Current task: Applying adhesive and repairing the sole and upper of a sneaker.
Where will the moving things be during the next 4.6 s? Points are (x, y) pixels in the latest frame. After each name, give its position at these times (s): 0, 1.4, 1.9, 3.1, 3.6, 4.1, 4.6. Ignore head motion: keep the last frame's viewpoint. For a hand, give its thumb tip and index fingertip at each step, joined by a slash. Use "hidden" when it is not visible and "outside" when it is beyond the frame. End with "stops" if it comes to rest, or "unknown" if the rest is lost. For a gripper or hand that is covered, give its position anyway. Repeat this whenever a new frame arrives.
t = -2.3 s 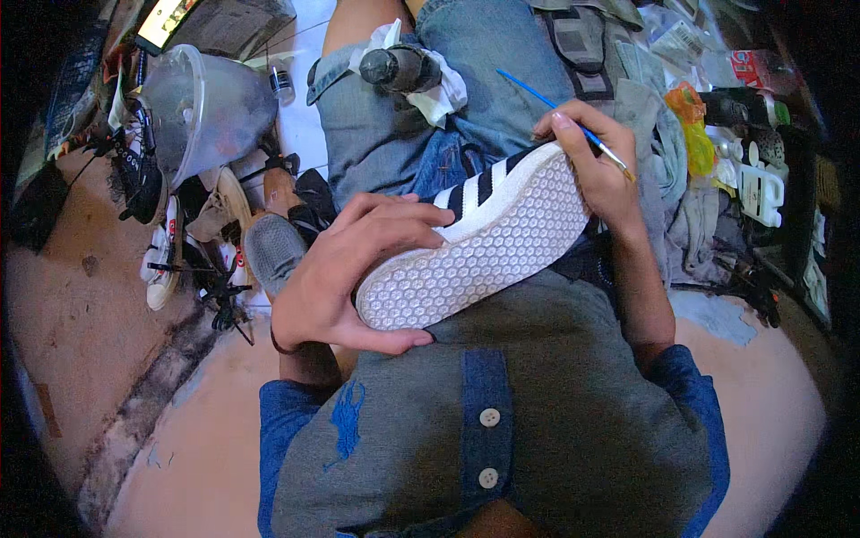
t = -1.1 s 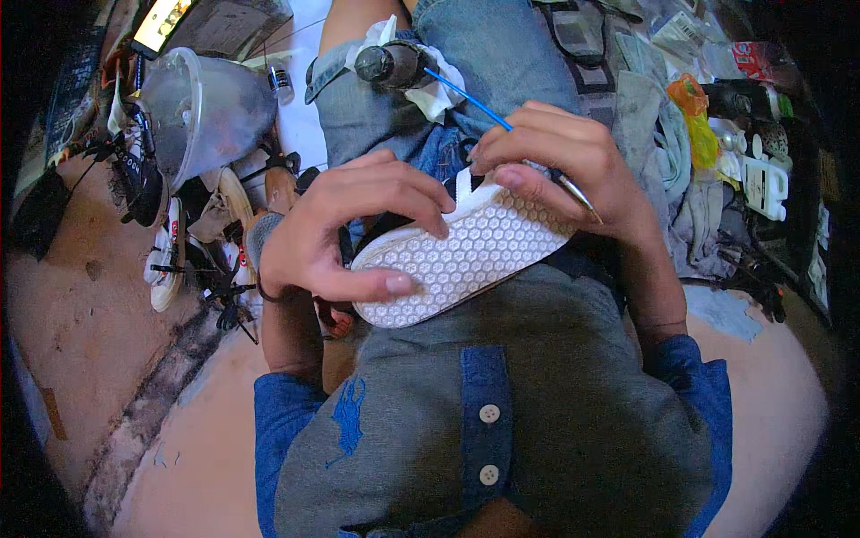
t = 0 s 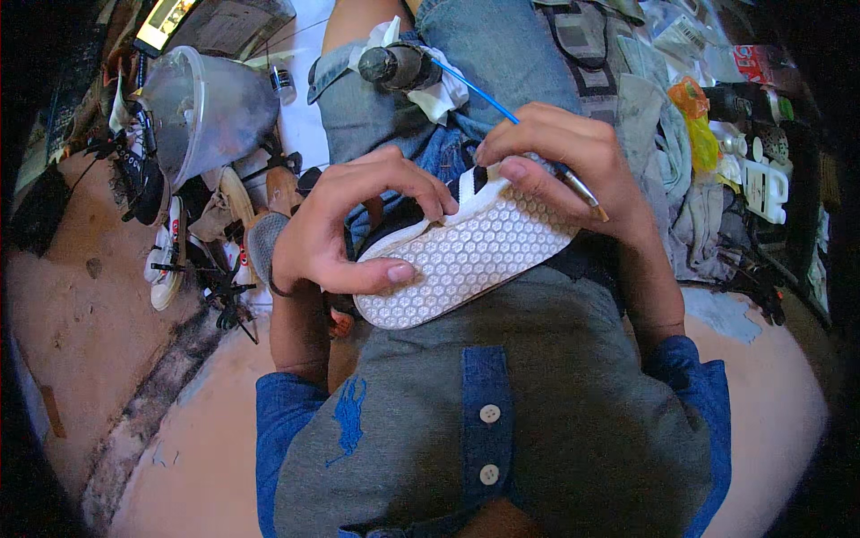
thin blue paintbrush: (521, 130) (523, 127) (523, 127) (515, 131) (531, 134) (562, 163) (555, 173)
white rubber sole strip: (400, 235) (399, 237) (399, 237) (327, 247) (338, 334) hidden hidden
left hand: (403, 284)/(429, 211) (401, 290)/(424, 208) (399, 290)/(394, 204) (272, 248)/(234, 199) (263, 348)/(251, 315) (429, 333)/(455, 241) (432, 301)/(434, 259)
right hand: (503, 173)/(500, 156) (504, 170)/(502, 154) (501, 170)/(501, 152) (500, 168)/(501, 159) (507, 181)/(511, 162) (512, 227)/(527, 195) (508, 234)/(527, 209)

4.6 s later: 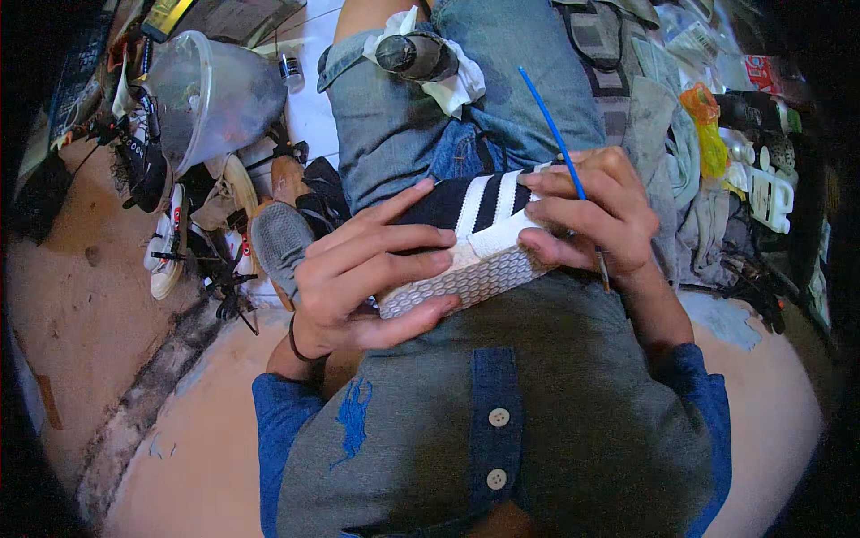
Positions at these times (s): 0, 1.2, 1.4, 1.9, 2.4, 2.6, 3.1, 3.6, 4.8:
thin blue paintbrush: (572, 172) (565, 185) (564, 189) (564, 191) (555, 188) (565, 179) stops
left hand: (443, 297)/(449, 254) (443, 358)/(461, 262) (430, 357)/(444, 282) (411, 365)/(443, 282) (405, 357)/(427, 275) (417, 345)/(436, 255) (377, 391)/(402, 287) (409, 316)/(397, 288) (414, 285)/(414, 217)
right hand: (522, 232)/(543, 207) (518, 242)/(537, 216) (521, 251)/(535, 222) (522, 251)/(533, 223) (516, 245)/(530, 217) (519, 240)/(538, 213) (521, 232)/(537, 207) stops

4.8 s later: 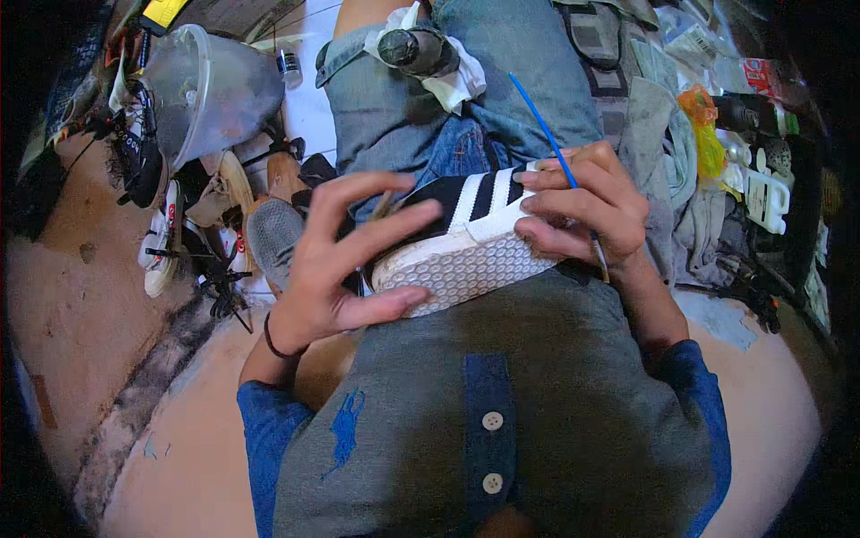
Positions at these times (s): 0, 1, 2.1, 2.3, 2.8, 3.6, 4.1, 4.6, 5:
black sneaker with white stripes and sole: (473, 239) (472, 241) (473, 238) (471, 237) (472, 237) (471, 236) (471, 238) (469, 240) (467, 256)
thin blue paintbrush: (567, 174) (559, 173) (575, 159) (575, 157) (575, 157) (578, 156) (576, 156) (573, 160) (500, 188)
left hand: (413, 281)/(414, 212) (419, 311)/(418, 248) (391, 312)/(398, 253) (386, 308)/(391, 261) (388, 309)/(396, 246) (398, 312)/(391, 267) (394, 312)/(410, 256) (387, 331)/(407, 262) (392, 340)/(424, 258)
right hand: (518, 224)/(536, 200) (517, 225)/(532, 204) (533, 211)/(544, 184) (534, 209)/(546, 184) (530, 208)/(542, 185) (532, 207)/(541, 186) (533, 208)/(544, 184) (529, 212)/(538, 190) (495, 256)/(474, 204)

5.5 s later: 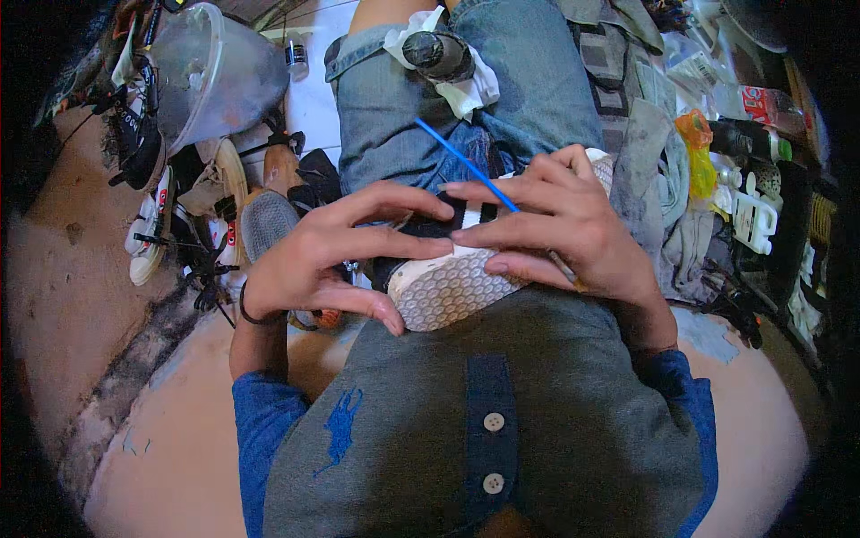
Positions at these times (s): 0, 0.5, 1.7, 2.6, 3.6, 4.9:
thin blue paintbrush: (503, 199) (518, 181) (520, 164) (546, 155) (487, 168) (454, 174)
left hand: (396, 338)/(416, 256) (387, 325)/(394, 264) (405, 337)/(406, 255) (430, 332)/(443, 239) (419, 313)/(422, 249) (422, 284)/(442, 225)
right hand: (493, 269)/(483, 234) (496, 270)/(488, 229) (498, 270)/(497, 227) (507, 269)/(522, 216) (517, 256)/(497, 223) (507, 252)/(489, 219)

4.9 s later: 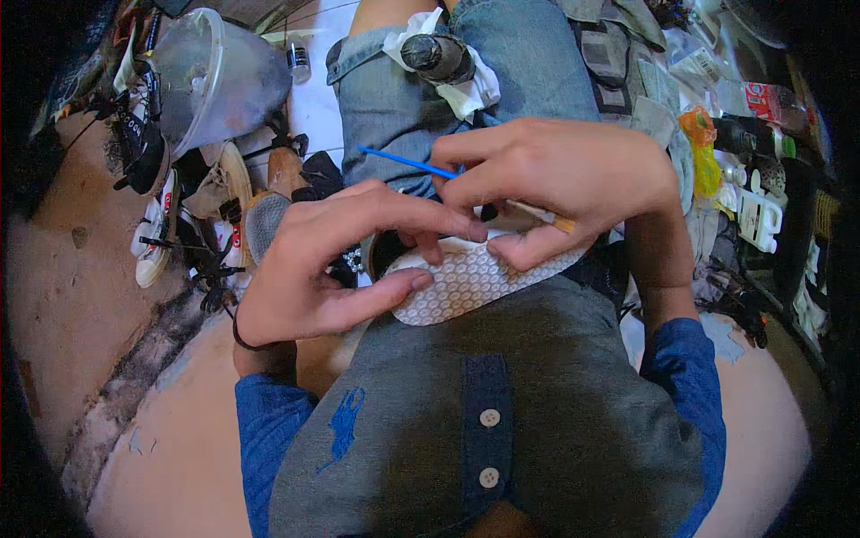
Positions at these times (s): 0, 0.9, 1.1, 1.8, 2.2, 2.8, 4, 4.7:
black sneaker with white stripes and sole: (473, 266) (487, 234) (492, 229) (513, 261) (546, 232) (552, 231) (528, 247) (516, 247)
thin blue paintbrush: (454, 176) (536, 131) (557, 128) (614, 179) (627, 129) (630, 133) (619, 147) (620, 149)
left hand: (423, 287)/(442, 228) (413, 293)/(416, 216) (430, 299)/(426, 207) (466, 365)/(476, 295) (522, 309)/(532, 209) (533, 327)/(547, 227) (496, 344)/(504, 223) (491, 352)/(452, 284)
right hand: (508, 254)/(490, 221) (530, 248)/(538, 196) (534, 247)/(552, 193) (561, 298)/(591, 249) (580, 250)/(607, 199) (589, 263)/(611, 203) (567, 278)/(596, 220) (563, 282)/(594, 224)

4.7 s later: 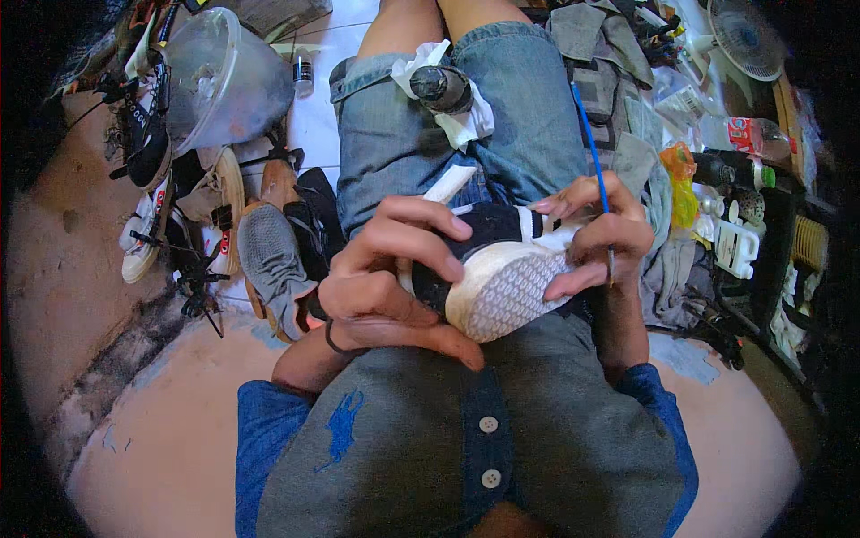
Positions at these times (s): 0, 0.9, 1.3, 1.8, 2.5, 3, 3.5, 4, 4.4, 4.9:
black sneaker with white stripes and sole: (504, 266) (477, 284) (490, 283) (493, 281) (499, 233) (582, 262) stops
thin blue paintbrush: (601, 183) (604, 221) (580, 215) (574, 207) (620, 187) (484, 137) (420, 141) (435, 143) (418, 175) (424, 169)
white rubber sole strip: (443, 190) (443, 190) (443, 190) (443, 190) (369, 192) (411, 182) (409, 188) (410, 185) (412, 224) (401, 231)
left hand: (476, 364)/(444, 298) (313, 234)/(288, 208) (418, 376)/(453, 299) (389, 336)/(386, 308) (363, 201)/(326, 113) (350, 153)/(356, 117) (403, 195)/(392, 165) (349, 166)/(357, 150) (387, 222)/(358, 209) (376, 246)/(384, 249)
right hand: (543, 303)/(573, 251) (525, 320)/(562, 281) (524, 319)/(559, 276) (522, 317)/(555, 274) (531, 275)/(569, 237) (462, 199)/(469, 160) (410, 202)/(418, 180) (433, 202)/(439, 187) (426, 230)/(440, 212) (438, 234)/(452, 213)

